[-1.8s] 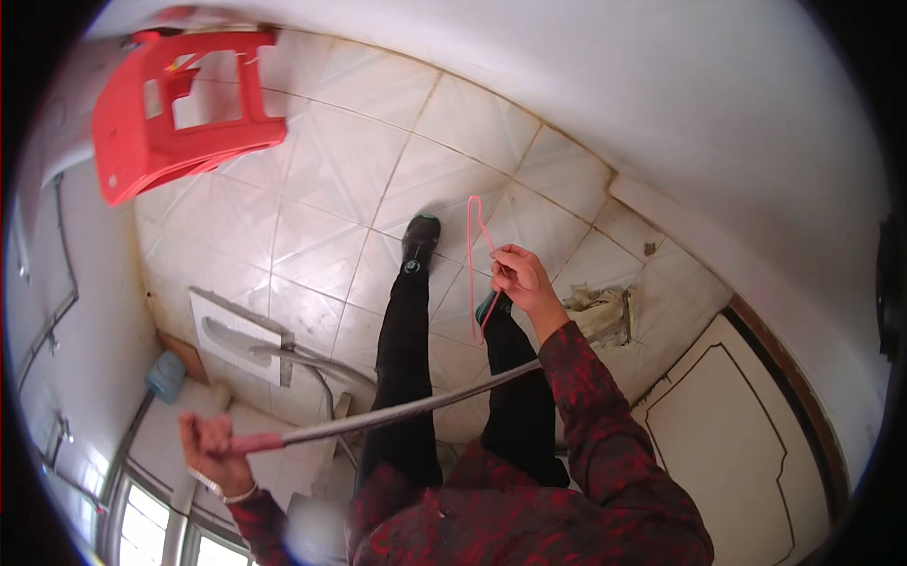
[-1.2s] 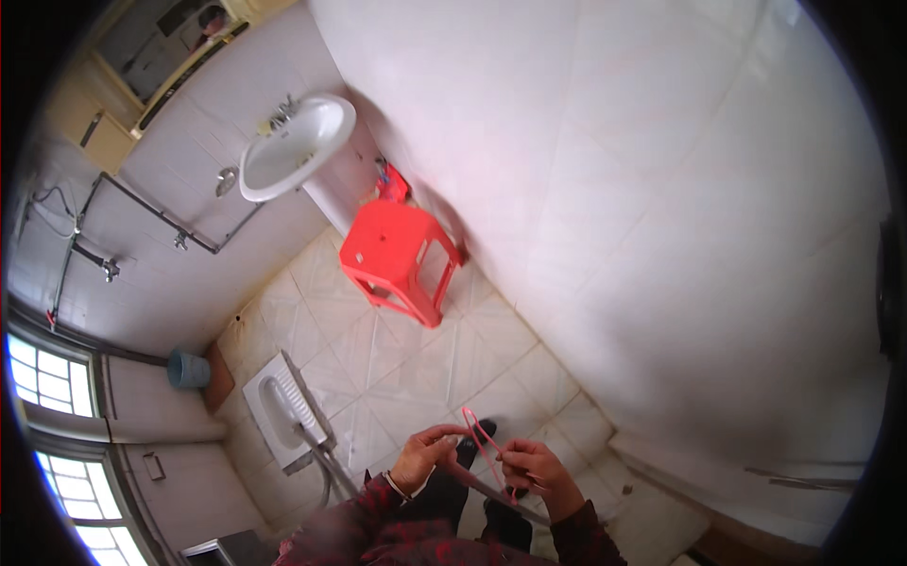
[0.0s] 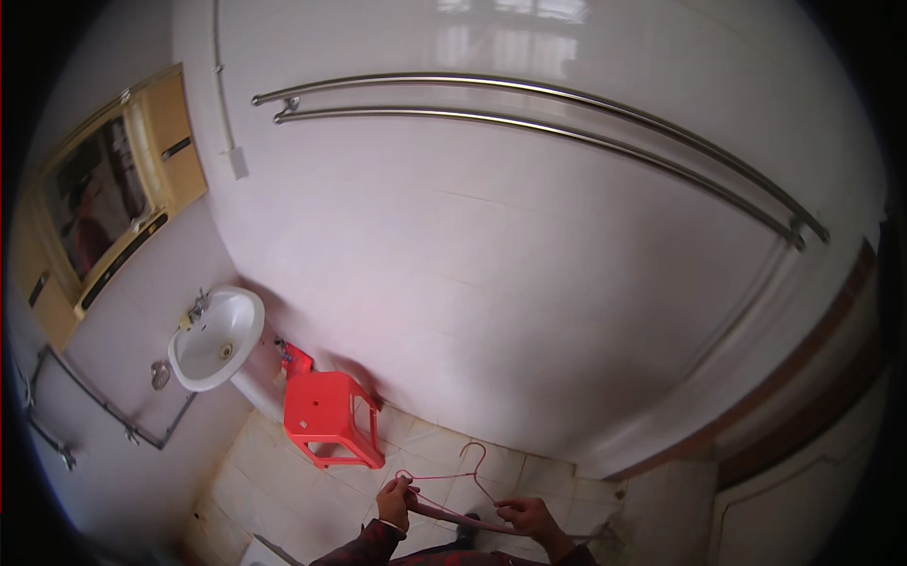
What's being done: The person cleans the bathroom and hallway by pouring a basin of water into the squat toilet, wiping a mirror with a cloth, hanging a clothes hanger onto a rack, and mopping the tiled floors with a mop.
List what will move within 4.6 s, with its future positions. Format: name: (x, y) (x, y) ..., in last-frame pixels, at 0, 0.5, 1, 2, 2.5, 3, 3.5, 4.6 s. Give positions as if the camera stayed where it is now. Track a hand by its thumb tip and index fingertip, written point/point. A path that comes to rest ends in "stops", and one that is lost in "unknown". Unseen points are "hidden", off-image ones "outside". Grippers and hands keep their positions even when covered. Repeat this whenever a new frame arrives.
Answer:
pink clothes hanger: (456, 487) (460, 487) (390, 163) (314, 143) (300, 167) (266, 166) stops
string mop with metal handle: (489, 526) (472, 541) (381, 521) (345, 502) (350, 500) (384, 512) (421, 523) (472, 499)
left hand: (400, 477)/(409, 480) (354, 471)/(363, 472) (318, 456)/(324, 459) (320, 461)/(326, 462) (320, 460)/(326, 460) (314, 464)/(322, 465) (216, 428)/(221, 426) (275, 439)/(277, 427)
right hand: (499, 512)/(497, 508) (510, 524)/(511, 519) (469, 218)/(472, 213) (339, 132)/(343, 134) (307, 194)/(315, 190) (421, 523)/(408, 512) (359, 531)/(378, 530) (404, 504)/(415, 504)

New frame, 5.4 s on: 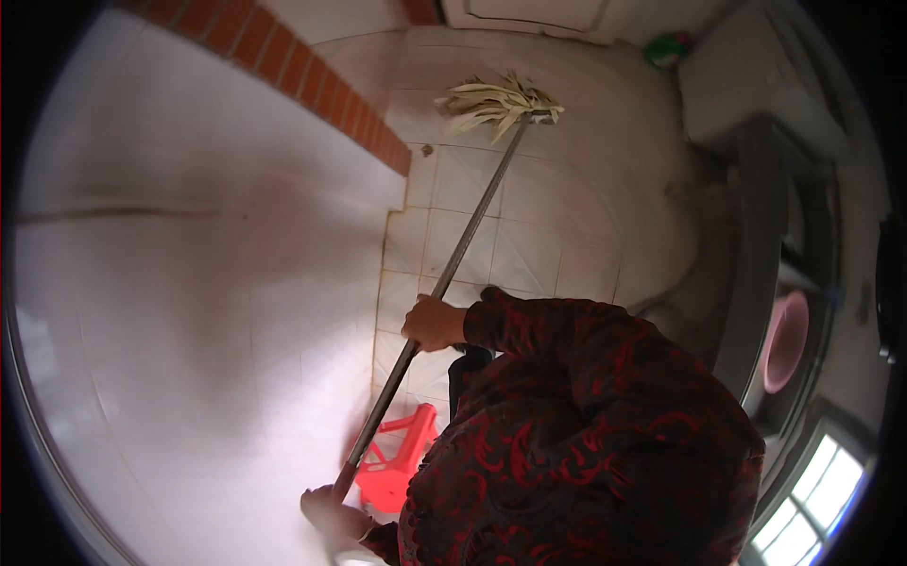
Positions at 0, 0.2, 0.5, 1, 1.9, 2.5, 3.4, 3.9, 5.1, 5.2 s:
string mop with metal handle: (442, 286) (483, 292) (509, 331) (504, 321) (501, 274) (523, 199) (410, 42) (563, 130) (650, 108) (644, 107)
left hand: (307, 490)/(317, 482) (233, 447)/(233, 438) (235, 296)/(245, 279) (226, 338)/(252, 342) (194, 349)/(208, 363) (363, 133)/(395, 146) (36, 299)/(41, 277) (444, 83)/(456, 89) (581, 64)/(577, 73) (586, 67)/(582, 73)
right hand: (414, 347)/(420, 331) (406, 362)/(419, 343) (437, 338)/(452, 331) (445, 315)/(449, 311) (440, 292)/(445, 286) (523, 234)/(524, 226) (343, 109)/(349, 94) (547, 168)/(550, 163) (648, 133)/(652, 133) (638, 134)/(641, 134)

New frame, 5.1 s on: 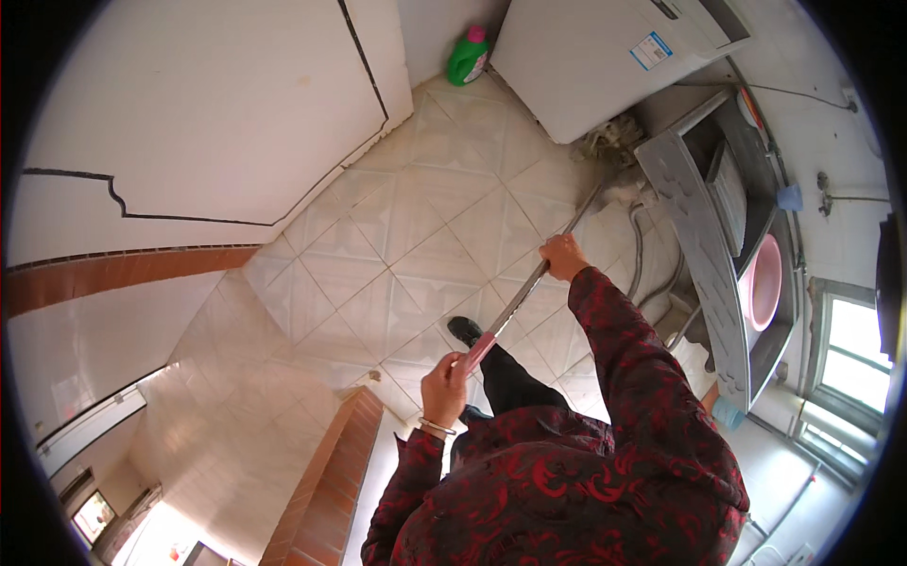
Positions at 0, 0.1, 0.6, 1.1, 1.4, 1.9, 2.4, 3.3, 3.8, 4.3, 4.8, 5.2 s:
string mop with metal handle: (539, 275) (532, 278) (470, 339) (427, 297) (365, 374) (293, 515) (367, 478) (516, 324) (490, 353) (387, 467) (305, 549) (339, 468)
left hand: (462, 360)/(463, 359) (471, 367)/(469, 362) (402, 517)/(402, 513) (389, 432)/(395, 411) (352, 525)/(353, 506) outside outside (394, 485)/(406, 473) (398, 481)/(414, 482) outside outside outside
right hand: (545, 265)/(547, 260) (536, 274)/(538, 268) (465, 411)/(462, 401) (446, 275)/(445, 269) (388, 342)/(384, 338) (321, 502)/(316, 501) (402, 549)/(390, 533) (479, 355)/(484, 340) (486, 355)/(484, 340) (394, 469)/(391, 462) (334, 562)/(328, 556) (335, 466)/(331, 451)

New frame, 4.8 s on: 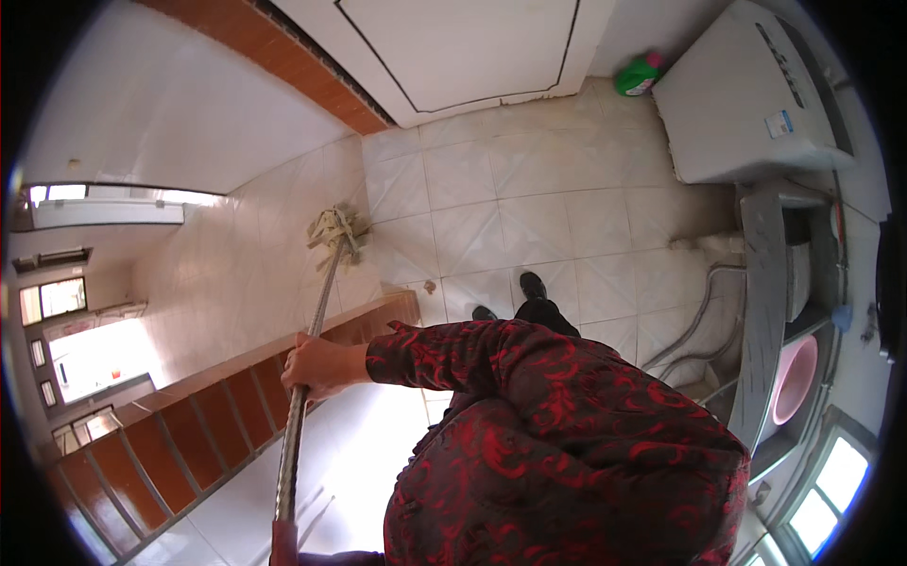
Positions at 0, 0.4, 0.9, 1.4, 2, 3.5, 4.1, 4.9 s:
string mop with metal handle: (313, 337) (427, 260) (574, 166) (678, 117) (648, 32) (687, 8) (678, 17) outside
washing machine lid: (819, 85) (819, 85) (819, 85) (819, 85) (819, 85) (819, 62) (815, 72) (797, 50)
left hand: outside (301, 473)/(305, 459) (232, 249)/(353, 228) outside unknown
right hand: (309, 401)/(310, 389) (390, 292)/(396, 276) (626, 339)/(631, 343) (616, 242)/(615, 243) (661, 200)/(663, 204) (817, 62)/(817, 64) (808, 67)/(807, 68) (792, 82)/(793, 75)

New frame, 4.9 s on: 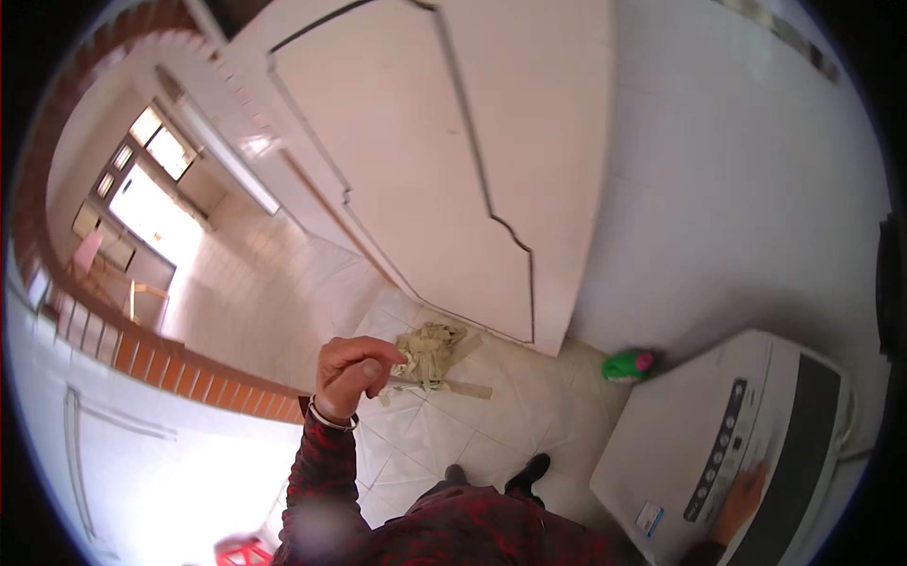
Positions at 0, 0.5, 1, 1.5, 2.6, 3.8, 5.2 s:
string mop with metal handle: (400, 371) (243, 419) (243, 432) (270, 405) (240, 361) (212, 358) (248, 263)
left hand: (373, 366)/(397, 359) (209, 443)/(231, 436) (186, 489)/(198, 492) (168, 433)/(180, 443) (101, 419)/(114, 420) (131, 349)/(139, 367) (197, 252)/(204, 266)
right hand: (748, 474)/(764, 462) (686, 442)/(696, 430) (383, 458)/(382, 442) (326, 431)/(317, 413) (262, 403)/(262, 395) (239, 400)/(242, 394) (260, 294)/(267, 289)

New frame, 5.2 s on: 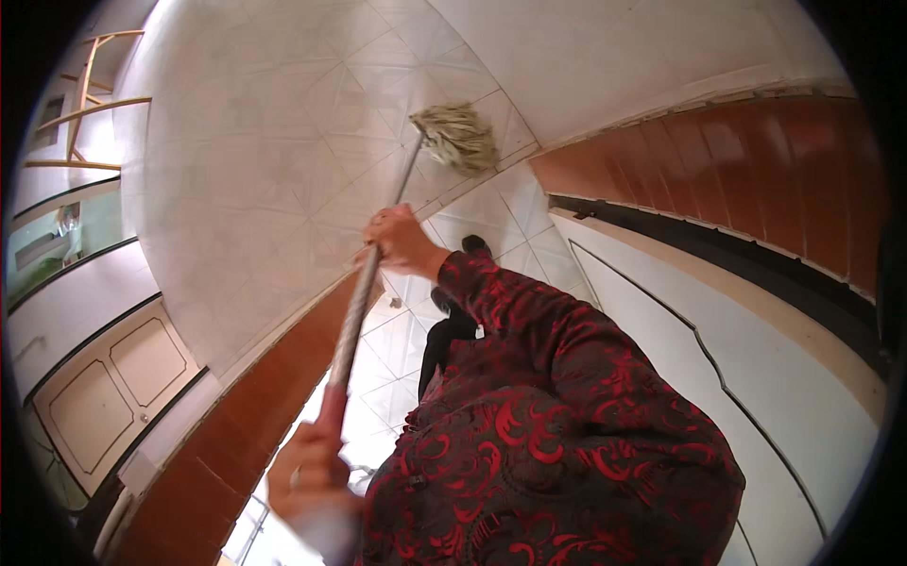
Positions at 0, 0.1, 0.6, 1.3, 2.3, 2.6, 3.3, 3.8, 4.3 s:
string mop with metal handle: (376, 255) (326, 278) (346, 269) (245, 255) (362, 207) (362, 178) (331, 146) (331, 147) (332, 119)
left hand: (335, 511)/(347, 487) outside (224, 472)/(246, 463) (239, 425)/(233, 397) (274, 277)/(280, 276) (275, 229)/(275, 208) (231, 197)/(225, 185) (274, 165)/(270, 159) (270, 120)/(269, 118)
right hand: (364, 262)/(382, 247) (317, 302)/(333, 283) (382, 261)/(380, 250) (280, 257)/(291, 241) (391, 207)/(406, 199) (392, 192)/(398, 186) (351, 157)/(358, 150) (376, 129)/(379, 140) (373, 116)/(384, 117)

